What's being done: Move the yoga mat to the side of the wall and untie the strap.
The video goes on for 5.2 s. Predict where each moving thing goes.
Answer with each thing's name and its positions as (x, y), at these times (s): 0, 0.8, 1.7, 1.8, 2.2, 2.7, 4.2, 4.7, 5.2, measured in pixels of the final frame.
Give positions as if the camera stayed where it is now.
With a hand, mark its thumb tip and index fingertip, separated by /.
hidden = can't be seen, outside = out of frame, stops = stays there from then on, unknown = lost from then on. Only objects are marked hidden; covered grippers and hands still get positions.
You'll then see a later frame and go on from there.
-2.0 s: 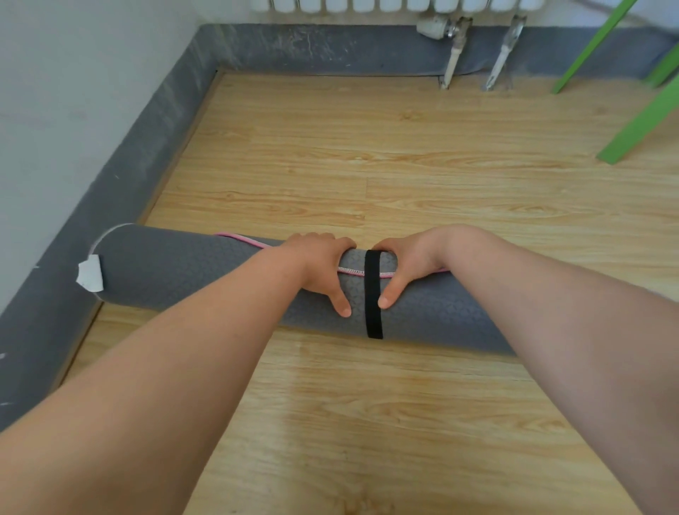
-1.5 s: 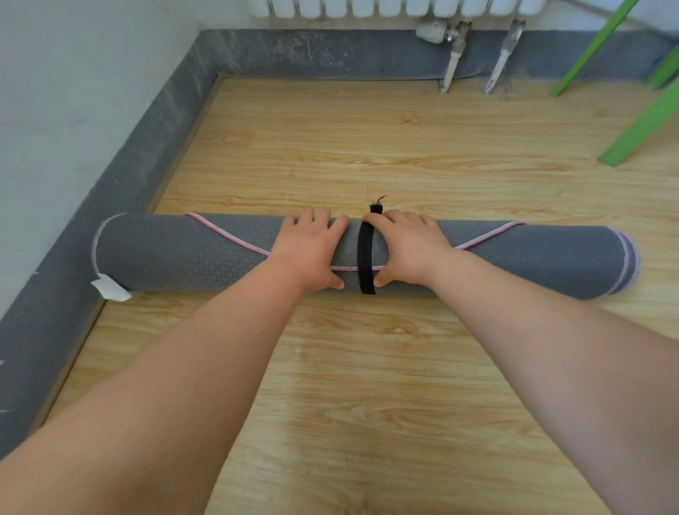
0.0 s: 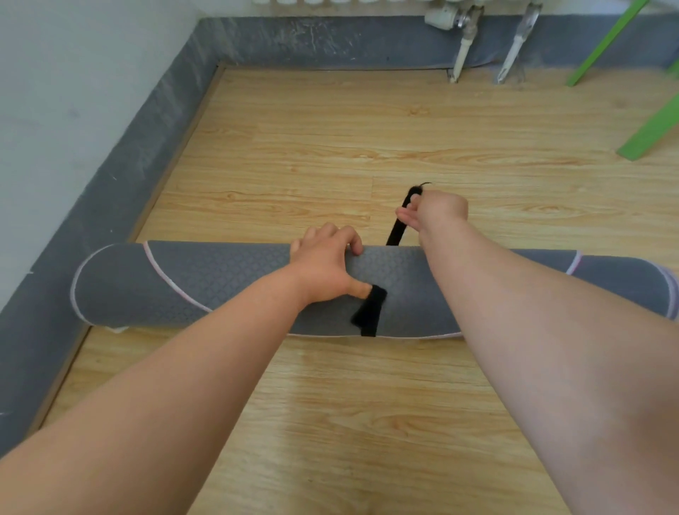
pink and gray yoga mat: (382, 289) (360, 261) (367, 241) (367, 241) (368, 250) (366, 245) (375, 241) stops
black strap: (380, 289) (370, 252) (384, 312) (379, 300) (375, 333) (369, 355) (392, 172) hidden hidden
left hand: (384, 289)/(364, 253) (359, 250)/(345, 227) (330, 250)/(334, 193) (335, 260)/(335, 196) (338, 281)/(339, 204) (350, 256)/(339, 198) (386, 189)/(359, 175) unknown
right hand: (414, 201)/(411, 196) (372, 238)/(372, 233) (387, 318)/(394, 327) (371, 312)/(388, 309) (384, 333)/(387, 330) (372, 345)/(360, 351) (401, 159)/(383, 143) unknown

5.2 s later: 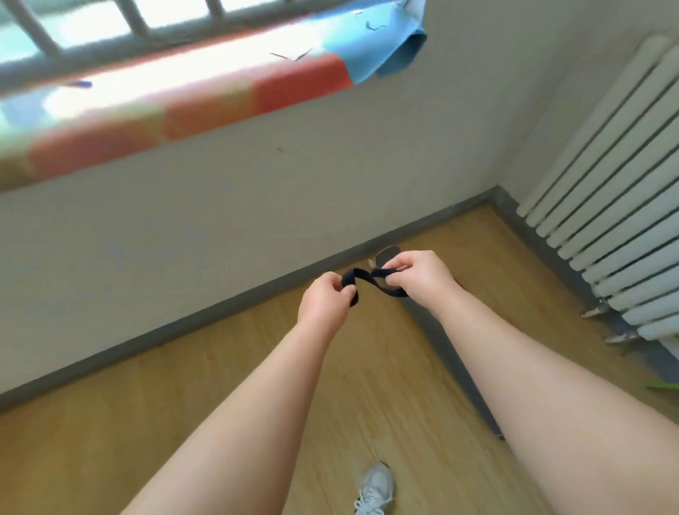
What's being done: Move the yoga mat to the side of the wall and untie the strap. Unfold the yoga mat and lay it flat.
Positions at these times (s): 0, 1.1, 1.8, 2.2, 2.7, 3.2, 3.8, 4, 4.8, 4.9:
left hand: (351, 283)/(349, 288) outside unknown
right hand: (389, 279)/(382, 273) outside unknown

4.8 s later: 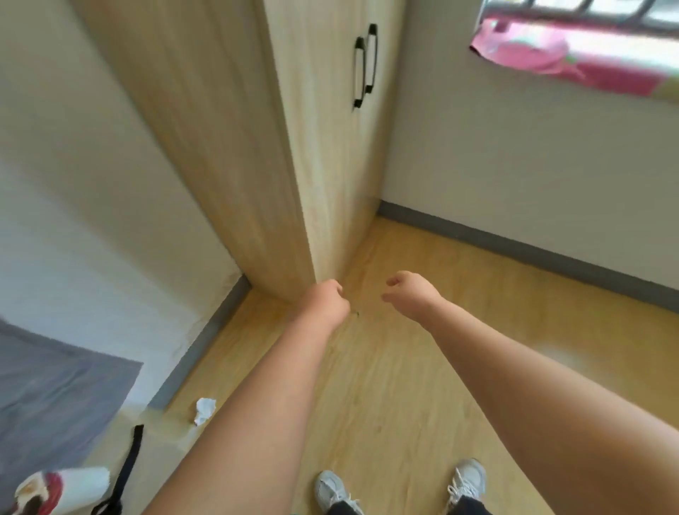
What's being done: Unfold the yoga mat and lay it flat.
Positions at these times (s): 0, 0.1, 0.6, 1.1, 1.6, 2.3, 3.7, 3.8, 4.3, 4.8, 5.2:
left hand: (339, 298)/(341, 287) (397, 289)/(397, 277) outside outside outside outside outside outside outside outside outside
right hand: (384, 294)/(386, 280) (450, 289)/(450, 276) outside outside outside outside outside outside outside outside outside

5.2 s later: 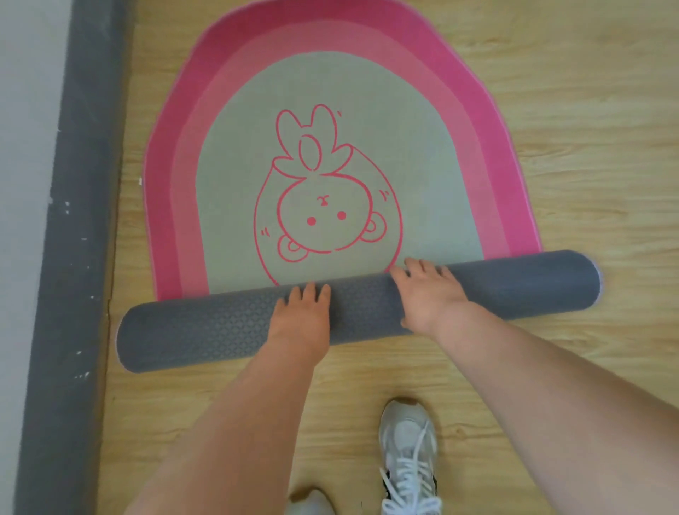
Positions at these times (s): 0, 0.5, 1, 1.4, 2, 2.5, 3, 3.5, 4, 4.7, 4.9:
pink and gray yoga mat: (350, 255) (349, 282) (352, 236) (347, 148) (340, 174) (345, 200) (342, 206) (347, 231) (345, 279) (353, 358) (353, 384)
left hand: (319, 322)/(323, 278) (319, 348)/(326, 294) (318, 300)/(323, 257) (313, 211)/(319, 167) (330, 228)/(315, 215) (311, 266)/(311, 253) (326, 266)/(318, 259) (328, 305)/(308, 284) (308, 430)/(307, 381) outside/(318, 485) outside
right hand: (407, 314)/(395, 269) (397, 342)/(387, 279) (392, 305)/(391, 256) (379, 223)/(380, 173) (347, 217)/(368, 201) (352, 297)/(368, 244) (339, 297)/(355, 266) (341, 348)/(364, 290) (375, 427)/(363, 367) outside/(388, 472) outside/(388, 498)

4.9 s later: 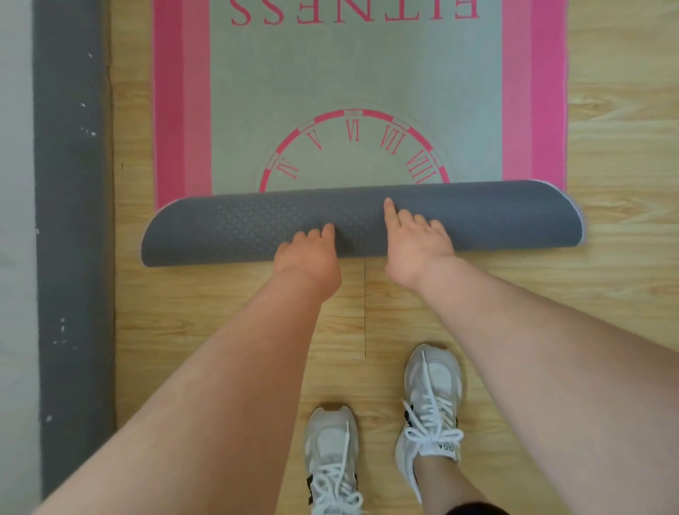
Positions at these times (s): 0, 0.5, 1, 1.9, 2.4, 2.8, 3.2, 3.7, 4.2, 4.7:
pink and gray yoga mat: (359, 111) (354, 164) (357, 226) (370, 275) (356, 62) stops
left hand: (322, 260)/(325, 220) (318, 301)/(331, 257) (313, 361)/(321, 310) (344, 422)/(360, 394) (360, 465)/(360, 416) outside unknown
right hand: (393, 255)/(391, 194) (406, 282)/(409, 243) (429, 364)/(415, 331) (445, 411)/(422, 378) (460, 471)/(434, 403) outside unknown

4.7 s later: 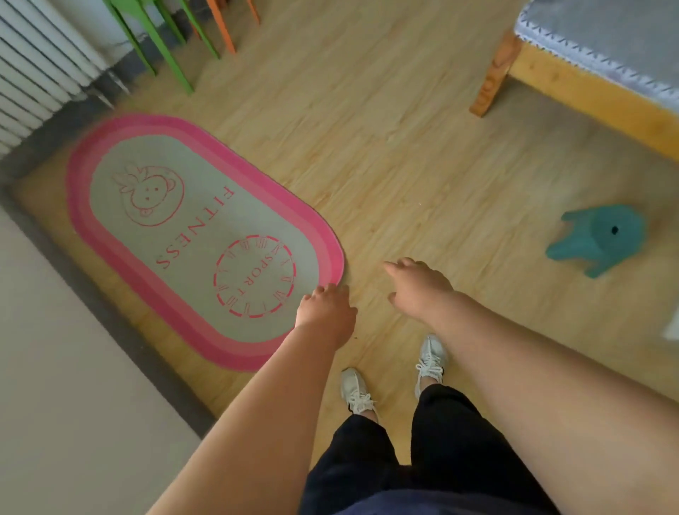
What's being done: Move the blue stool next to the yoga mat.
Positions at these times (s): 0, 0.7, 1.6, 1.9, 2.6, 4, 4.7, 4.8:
small blue plastic stool: (605, 236) (605, 236) (605, 236) (605, 236) (607, 235) (507, 193) (413, 180) (406, 181)
left hand: (353, 305)/(343, 291) (630, 244)/(613, 226) outside outside (606, 225)/(583, 217) (500, 190)/(487, 201) (409, 187)/(400, 198) (403, 188)/(394, 197)
right hand: (393, 290)/(385, 262) outside/(678, 256) outside outside (630, 238)/(642, 239) (530, 186)/(526, 180) (428, 168)/(424, 160) (420, 171)/(416, 163)

